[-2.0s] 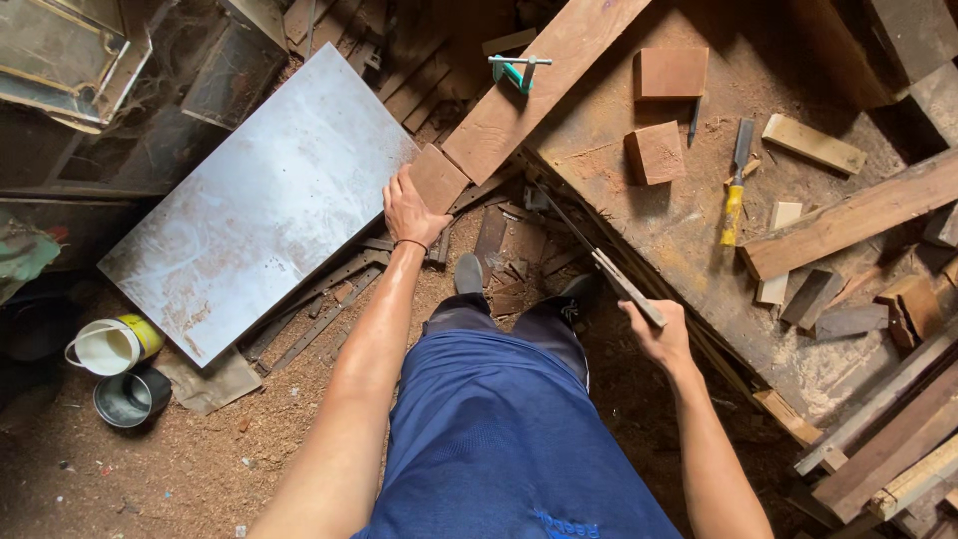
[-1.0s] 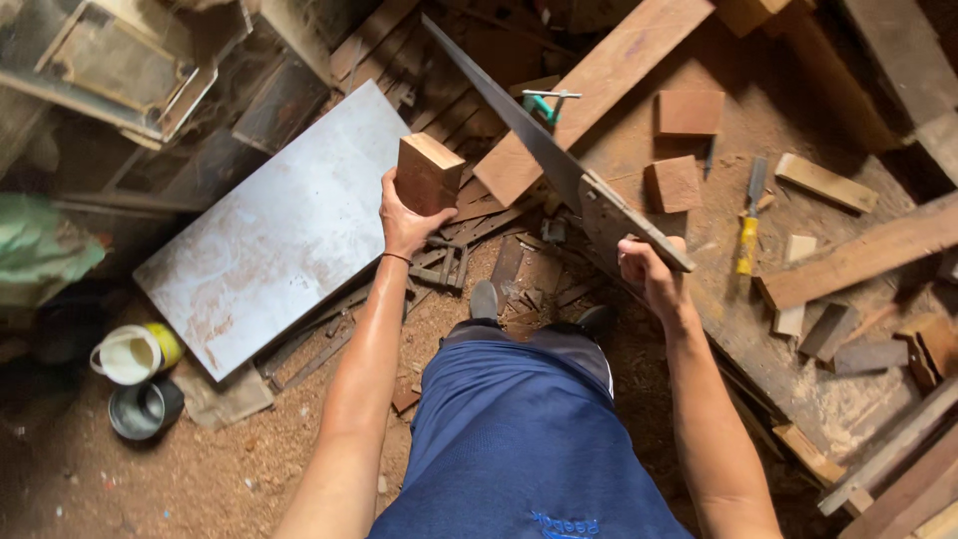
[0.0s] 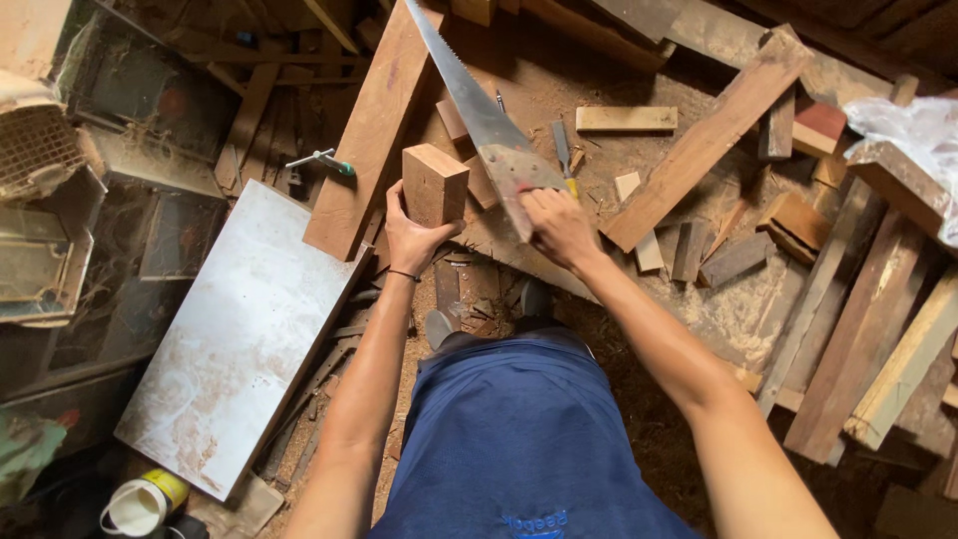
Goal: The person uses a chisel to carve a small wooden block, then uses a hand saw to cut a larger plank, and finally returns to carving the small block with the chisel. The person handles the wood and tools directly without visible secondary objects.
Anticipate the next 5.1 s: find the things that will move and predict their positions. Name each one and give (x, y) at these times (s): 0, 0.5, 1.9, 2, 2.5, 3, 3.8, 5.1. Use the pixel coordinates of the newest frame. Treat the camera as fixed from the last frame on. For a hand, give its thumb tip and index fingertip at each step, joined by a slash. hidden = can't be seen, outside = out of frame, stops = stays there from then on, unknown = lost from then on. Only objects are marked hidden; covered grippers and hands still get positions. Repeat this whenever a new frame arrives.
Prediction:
small reddish-brown wooden block: (434, 186) (426, 184) (621, 165) (646, 170) (729, 209) (719, 206) (684, 131) (713, 148)
hand saw: (491, 127) (459, 118) (393, 75) stops
yellow-handled chisel: (567, 168) (567, 168) (717, 230) (751, 237) (819, 303) (801, 298) (764, 245) (753, 231)
left hand: (463, 222)/(410, 178) (462, 218)/(407, 182) (598, 200)/(618, 112) (617, 205)/(646, 118) (690, 241)/(741, 166) (680, 240)/(723, 166) (692, 176)/(666, 109) (719, 138)/(723, 107)
right hand: (530, 212)/(530, 204) (511, 207)/(505, 181) (689, 206)/(700, 161) (720, 211)/(739, 161) (784, 272)/(809, 228) (765, 265)/(760, 235) (757, 221)/(765, 194) (745, 208)/(764, 186)

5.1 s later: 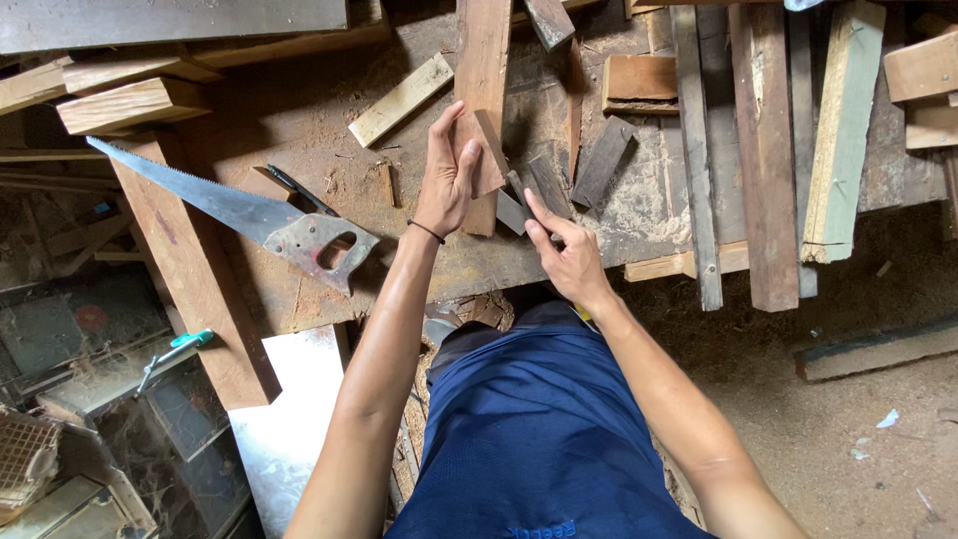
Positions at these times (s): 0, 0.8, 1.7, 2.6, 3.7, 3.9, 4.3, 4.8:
yellow-handled chisel: (549, 240) (555, 226) (578, 240) (560, 198) (572, 197) (566, 203) (565, 207) (575, 208)
left hand: (474, 143)/(458, 102) (469, 127)/(464, 113) (471, 128)/(466, 117) (481, 135)/(458, 124) (485, 137)/(461, 126) (484, 138)/(461, 129) stops
right hand: (526, 222)/(527, 191) (535, 222)/(528, 196) (529, 225)/(514, 203) (502, 196)/(534, 203) (520, 203)/(555, 211) (514, 204)/(541, 208) (512, 210)/(535, 208) (526, 197)/(543, 209)

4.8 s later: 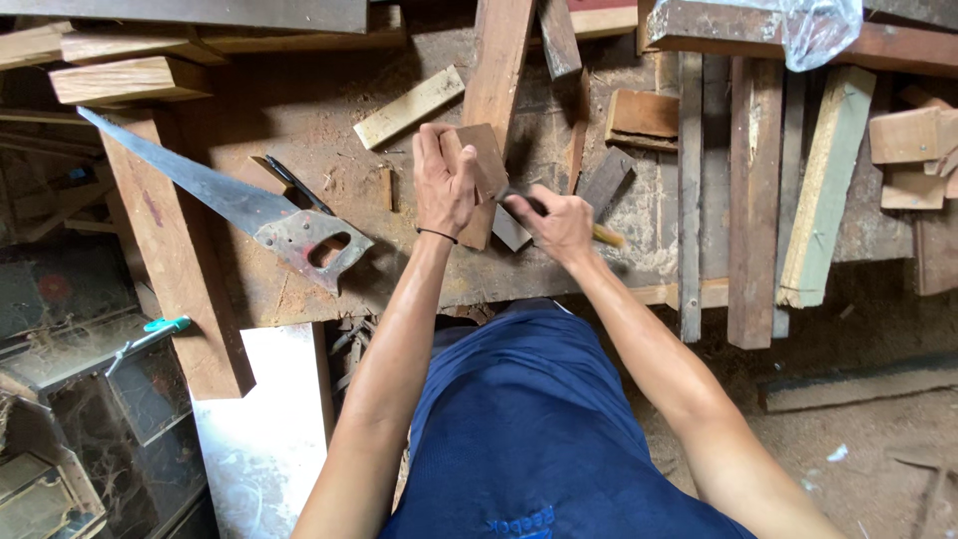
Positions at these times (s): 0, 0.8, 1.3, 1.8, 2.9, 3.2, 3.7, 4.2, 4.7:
small reddish-brown wooden block: (477, 162) (476, 155) (472, 158) (477, 159) (489, 158) (492, 157) (491, 151) (496, 150) (500, 157)
yellow-handled chisel: (561, 217) (567, 209) (565, 202) (605, 193) (614, 210) (597, 217) (620, 185) (621, 174) (605, 193)
left hand: (467, 143)/(447, 137) (463, 138)/(444, 129) (456, 139)/(441, 132) (458, 139)/(444, 133) (499, 134)/(473, 127) (500, 131)/(473, 120) (503, 130)/(477, 117) (510, 129)/(484, 116) (516, 131)/(490, 114)
right hand: (514, 204)/(530, 216) (520, 195)/(538, 211) (515, 187)/(535, 205) (529, 186)/(556, 185) (543, 196)/(567, 204) (536, 197)/(565, 214) (544, 185)/(575, 196) (554, 182)/(588, 190) (548, 178)/(556, 178)

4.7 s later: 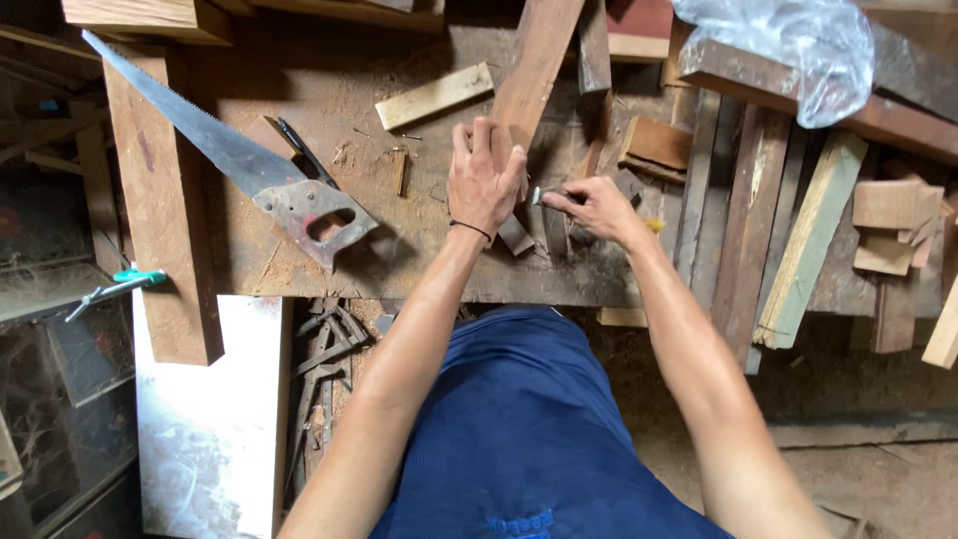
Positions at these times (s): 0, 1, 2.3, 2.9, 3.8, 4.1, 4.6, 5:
small reddish-brown wooden block: (501, 165) (498, 160) (499, 157) (496, 155) (495, 153) (493, 155) (494, 149) (457, 167)
yellow-handled chisel: (597, 210) (580, 205) (608, 244) (587, 167) (590, 163) (605, 242) (592, 251) (592, 234)
left hand: (521, 140)/(496, 121) (513, 144)/(487, 129) (504, 124)/(484, 120) (484, 125)/(483, 124) (483, 122)/(483, 123) (483, 119)/(483, 122) (483, 119)/(481, 118) (457, 163)/(425, 143)
right hand: (545, 190)/(550, 191) (540, 201)/(541, 210) (525, 235)/(515, 217) (516, 128)/(507, 107) (530, 130)/(519, 113) (534, 226)/(528, 204) (522, 240)/(518, 217) (547, 211)/(544, 184)

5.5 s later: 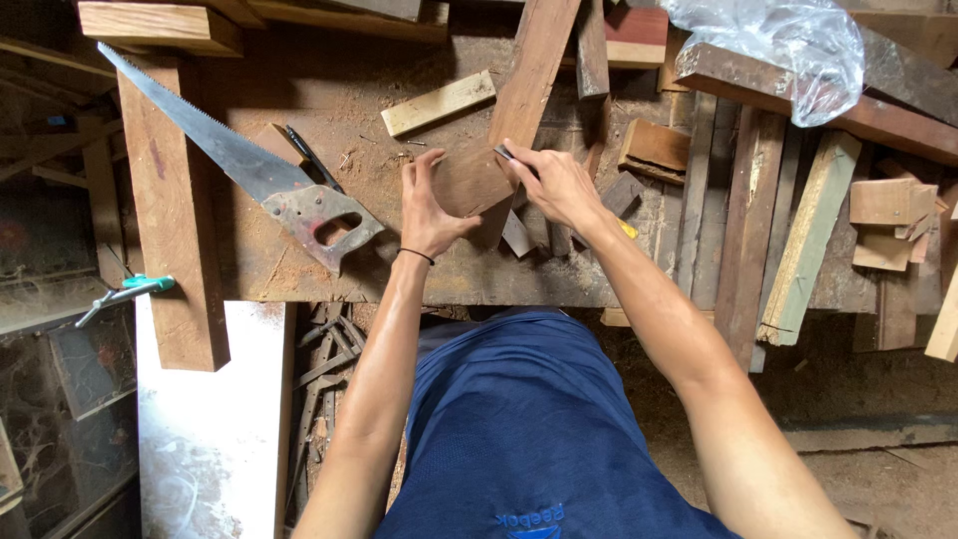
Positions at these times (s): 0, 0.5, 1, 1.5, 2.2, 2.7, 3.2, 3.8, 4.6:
small reddish-brown wooden block: (472, 178) (500, 163) (519, 149) (519, 152) (526, 151) (526, 152) (522, 153) stops
yellow-handled chisel: (566, 190) (584, 168) (609, 159) (606, 145) (628, 178) (634, 194) (602, 166) (607, 141) (599, 166)
left hand: (485, 222)/(441, 151) (513, 201)/(473, 134) (539, 184)/(496, 120) (502, 101)/(496, 98) stops
right hand: (515, 164)/(509, 145) (532, 135)/(524, 128) (544, 126)/(542, 105) (542, 119)/(539, 104) (557, 149)/(552, 128) (571, 161)/(569, 142) (542, 132)/(538, 109) (543, 117)/(547, 105) (537, 136)/(541, 119)

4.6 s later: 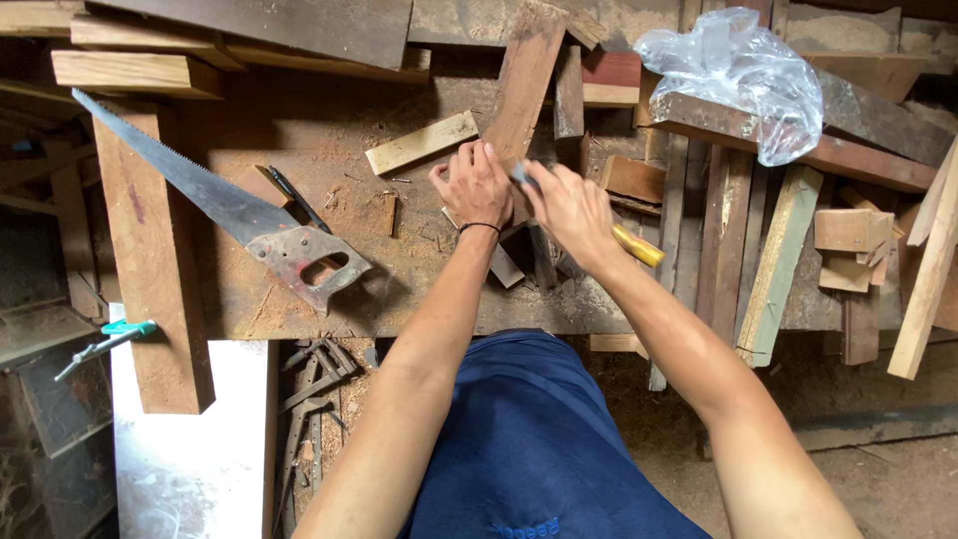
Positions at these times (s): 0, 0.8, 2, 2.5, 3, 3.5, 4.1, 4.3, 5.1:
small reddish-brown wooden block: (506, 192) (512, 191) (501, 204) (497, 202) (490, 201) (491, 201) (493, 202) (491, 203) (477, 204)
yellow-handled chisel: (587, 216) (616, 259) (612, 238) (558, 222) (596, 275) (595, 268) (588, 231) (602, 263) (584, 266)
left hand: (487, 148)/(484, 149) (487, 147)/(484, 148) (526, 249)/(484, 163) (500, 193)/(483, 162) (488, 188)/(474, 161) (489, 191)/(473, 162) (491, 192)/(475, 161) (488, 192)/(472, 160) (462, 192)/(444, 151)
right hand: (526, 186)/(529, 168) (557, 226)/(556, 215) (566, 196)/(562, 176) (529, 182)/(524, 172) (543, 235)/(534, 225) (537, 245)/(525, 237) (526, 204)/(522, 206) (537, 233)/(528, 232) (539, 236)/(534, 225)

